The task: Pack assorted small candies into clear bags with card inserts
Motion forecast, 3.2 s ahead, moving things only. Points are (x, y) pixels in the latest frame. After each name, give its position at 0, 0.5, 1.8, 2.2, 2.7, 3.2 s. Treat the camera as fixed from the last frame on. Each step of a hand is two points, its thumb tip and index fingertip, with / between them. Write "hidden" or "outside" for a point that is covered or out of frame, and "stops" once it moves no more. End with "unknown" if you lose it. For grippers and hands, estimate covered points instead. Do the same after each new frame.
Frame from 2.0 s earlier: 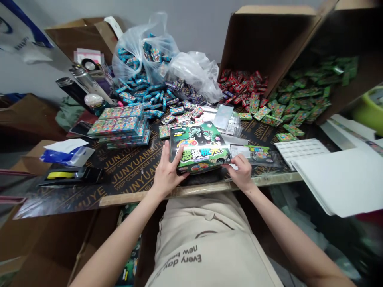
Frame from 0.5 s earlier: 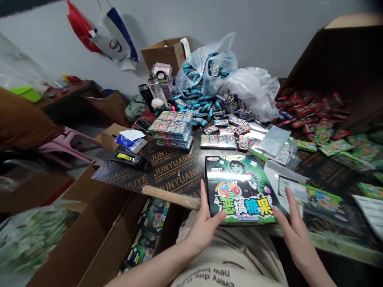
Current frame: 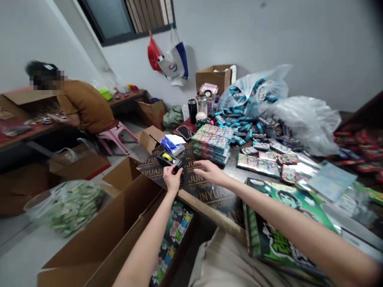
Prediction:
green printed candy display box: (287, 227) (287, 227) (300, 232) (298, 230) (291, 225) (294, 227)
left hand: (181, 168)/(175, 164) (178, 170)/(176, 167) outside/(316, 247) (290, 267)/(313, 244) (289, 269)/(311, 242) (317, 276)/(336, 258)

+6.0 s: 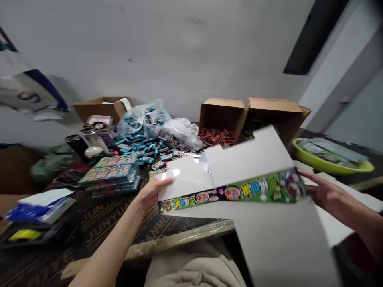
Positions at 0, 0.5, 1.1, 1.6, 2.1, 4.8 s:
green printed candy display box: (239, 193) (203, 212) (188, 176) (177, 208) (174, 209) (194, 191)
stack of bagged candy packs: (109, 179) (109, 179) (109, 179) (109, 179) (109, 179) (115, 186)
left hand: (176, 182)/(178, 175) (162, 174)/(135, 172) (168, 128)/(171, 129) (142, 184)/(152, 177) (163, 199)/(148, 185) (101, 184)/(104, 189)
right hand: (327, 187)/(308, 180) (234, 213)/(220, 214) (225, 151)/(223, 144) (168, 207)/(177, 214) (184, 181)/(180, 175) (125, 176)/(127, 180)

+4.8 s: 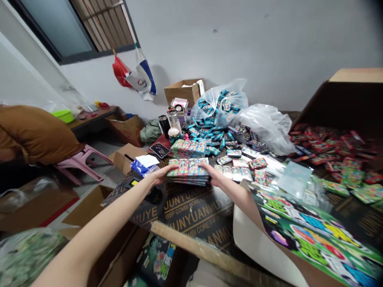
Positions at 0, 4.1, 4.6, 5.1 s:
stack of bagged candy packs: (188, 171) (237, 231) hidden hidden
stack of bagged candy packs: (189, 148) (182, 199) (185, 224) (272, 179)
right hand: (199, 166)/(199, 169) (198, 218)/(189, 179) unknown

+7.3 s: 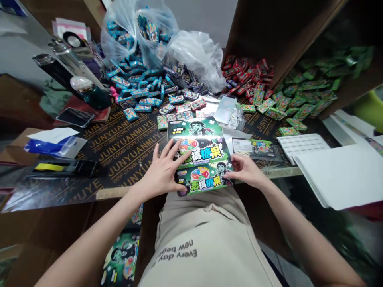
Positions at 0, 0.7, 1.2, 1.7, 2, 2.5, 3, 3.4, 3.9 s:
green printed candy display box: (199, 155) (198, 146) (193, 142) (191, 147) (188, 159) (193, 160) stops
left hand: (189, 189)/(192, 153) (181, 170)/(183, 152) (192, 164)/(205, 149) (180, 153)/(160, 138) (182, 180)/(165, 158) (82, 175)/(67, 176) (83, 175)/(78, 175) (81, 177)/(69, 178) (198, 191)/(196, 167)
right hand: (226, 176)/(230, 168) (221, 167)/(227, 168) (218, 164)/(207, 150) (223, 147)/(227, 136) (224, 160)/(230, 139) (70, 164)/(71, 161) unknown

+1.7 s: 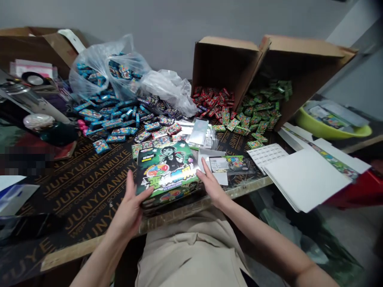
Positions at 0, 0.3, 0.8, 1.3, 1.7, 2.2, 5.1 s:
green printed candy display box: (169, 174) (167, 188) (172, 188) (172, 188) (172, 188) (170, 187) outside
left hand: (153, 186)/(133, 173) (157, 219)/(136, 197) (23, 239)/outside (26, 238)/(17, 240) (21, 243)/outside (178, 227)/(172, 199) outside
right hand: (198, 172)/(203, 159) (199, 186)/(203, 163) (2, 230)/(5, 224) unknown

